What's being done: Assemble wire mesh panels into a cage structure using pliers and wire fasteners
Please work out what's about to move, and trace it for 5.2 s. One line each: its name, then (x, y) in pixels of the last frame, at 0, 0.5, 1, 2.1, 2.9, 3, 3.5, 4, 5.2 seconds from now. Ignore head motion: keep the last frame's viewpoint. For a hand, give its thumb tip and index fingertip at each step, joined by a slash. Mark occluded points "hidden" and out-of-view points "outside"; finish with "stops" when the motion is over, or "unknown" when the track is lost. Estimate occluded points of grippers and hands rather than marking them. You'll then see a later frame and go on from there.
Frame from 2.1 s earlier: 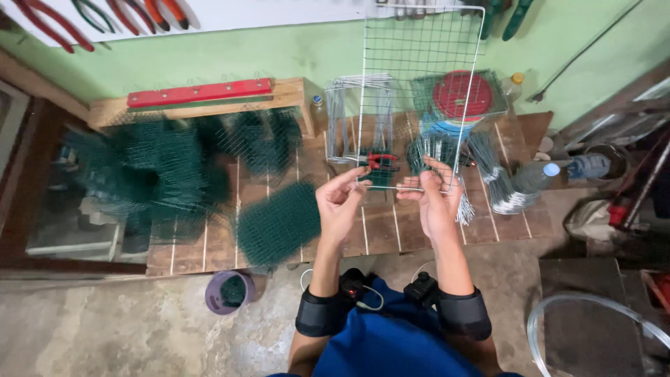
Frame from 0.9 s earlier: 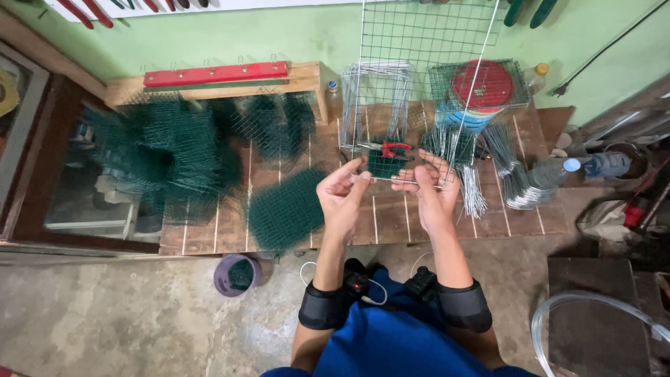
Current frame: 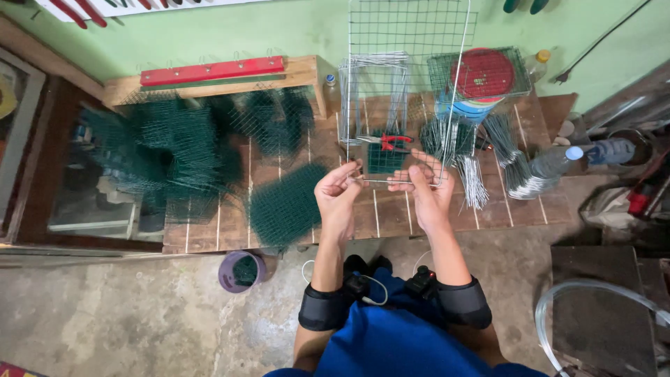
green mesh panel with silver wire frame: (405, 88) (407, 93) (417, 90) (416, 86) (426, 91) (425, 92) (420, 96) (428, 93) (432, 84)
left hand: (359, 180)/(356, 163) (362, 181)/(358, 163) (378, 186)/(368, 156) (367, 174)/(360, 163) (391, 173)/(379, 156) (392, 175)/(381, 157) (394, 177)/(383, 150) (408, 184)/(405, 155) (400, 172)/(395, 152)
right hand: (413, 167)/(413, 150) (417, 165)/(416, 150) (426, 164)/(426, 146) (416, 164)/(416, 147) (434, 160)/(432, 143) (437, 159)/(434, 143) (435, 162)/(431, 147) (441, 159)/(437, 144) (433, 162)/(432, 146)

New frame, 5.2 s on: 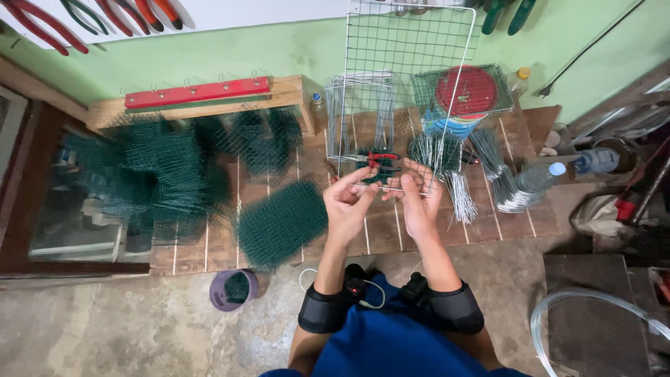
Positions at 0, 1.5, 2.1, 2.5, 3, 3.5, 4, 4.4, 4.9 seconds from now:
green mesh panel with silver wire frame: (400, 101) (381, 116) (379, 110) (375, 111) (374, 112) (366, 113) (364, 123) (364, 124) (371, 114)
left hand: (375, 187)/(369, 167) (375, 206)/(364, 168) (361, 198)/(348, 171) (357, 201)/(346, 170) (358, 200)/(346, 168) (354, 203)/(339, 172) (366, 209)/(352, 171) (368, 211)/(351, 172) (372, 210)/(354, 178)
right hand: (406, 176)/(405, 160) (398, 177)/(397, 162) (382, 187)/(383, 173) (385, 187)/(384, 174) (384, 187)/(384, 173) (379, 190)/(380, 177) (381, 186)/(381, 172) (384, 187)/(382, 173) (386, 191)/(387, 177)

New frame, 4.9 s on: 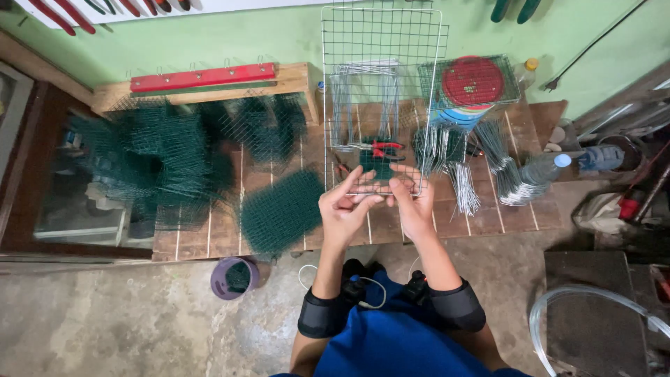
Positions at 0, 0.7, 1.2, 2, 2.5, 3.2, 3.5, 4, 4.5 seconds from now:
green mesh panel with silver wire frame: (379, 103) (411, 90) (393, 97) (338, 85) (306, 75) (284, 78) (290, 81) (313, 80) (285, 83)
left hand: (378, 199)/(360, 166) (394, 191)/(380, 155) (374, 191)/(363, 163) (344, 183)/(332, 153) (326, 170)/(316, 152) (308, 169)/(297, 152) (311, 171)/(298, 151) (323, 171)/(314, 153) (306, 165)/(292, 146)
right hand: (392, 180)/(392, 166) (408, 177)/(410, 163) (390, 180)/(391, 167) (374, 181)/(379, 151) (349, 174)/(353, 152) (328, 162)/(350, 147) (333, 166)/(349, 131) (341, 167)/(358, 147) (336, 169)/(354, 130)

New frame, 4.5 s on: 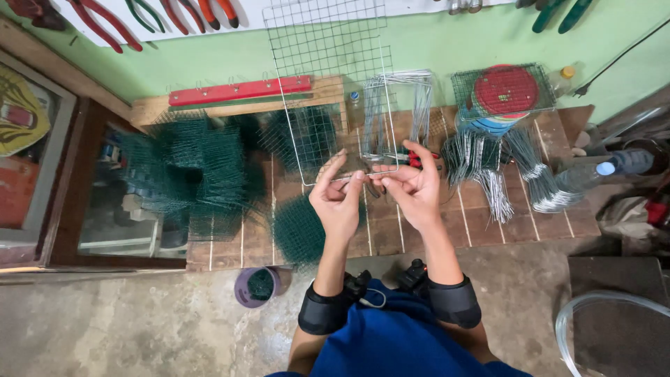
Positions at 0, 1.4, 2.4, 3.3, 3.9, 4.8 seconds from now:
green mesh panel with silver wire frame: (340, 94) (335, 101) (326, 96) (331, 101) (355, 104) (426, 124)
left hand: (358, 175)/(345, 156) (356, 180)/(337, 156) (355, 184)/(337, 163) (360, 184)/(343, 165) (362, 189)/(354, 181) (362, 194)/(360, 191)
right hand: (386, 179)/(406, 141) (391, 180)/(414, 143) (387, 180)/(406, 159) (393, 182)/(403, 158) (393, 179)/(401, 159) (392, 180)/(392, 171)

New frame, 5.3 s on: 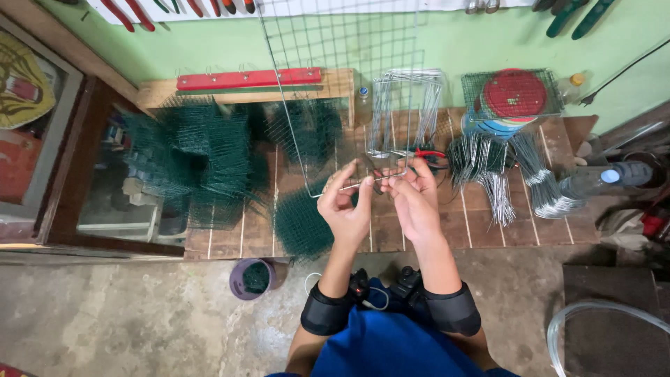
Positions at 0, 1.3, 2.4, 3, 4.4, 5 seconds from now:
green mesh panel with silver wire frame: (351, 89) (363, 95) (391, 145) (394, 99) (414, 103) (404, 104)
left hand: (368, 180)/(353, 164) (359, 178)/(341, 154) (319, 172)/(314, 156) (374, 186)/(341, 145) (373, 192)/(370, 168) (377, 201)/(372, 174)
right hand: (393, 181)/(401, 164) (406, 171)/(408, 156) (474, 154)/(470, 144) (409, 175)/(419, 160) (426, 172)/(430, 152) (412, 181)/(427, 147)

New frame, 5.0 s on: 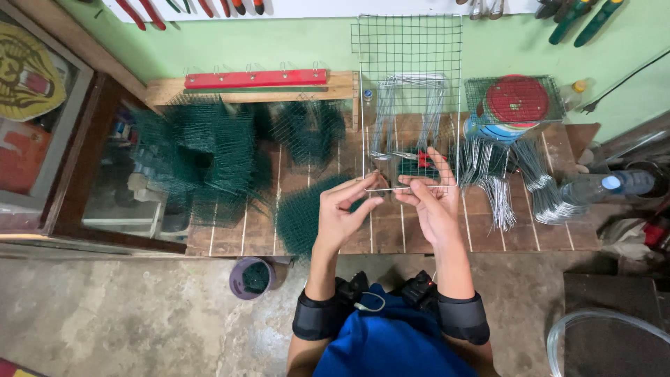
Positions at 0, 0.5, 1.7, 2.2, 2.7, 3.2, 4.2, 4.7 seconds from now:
green mesh panel with silver wire frame: (409, 105) (406, 102) (412, 98) (412, 112) (409, 112) (409, 94) (410, 98) (427, 103)
left hand: (379, 201)/(375, 174) (378, 201)/(373, 181) (382, 192)/(384, 178) (386, 195)/(389, 185) (383, 192)/(375, 166) (394, 203)/(382, 168) (382, 199)/(377, 172) (387, 198)/(386, 178)
right hand: (414, 182)/(431, 149) (412, 183)/(428, 148) (396, 190)/(435, 150) (399, 186)/(425, 149) (403, 188)/(421, 149) (404, 187)/(418, 164) (399, 195)/(407, 169) (403, 198)/(417, 178)

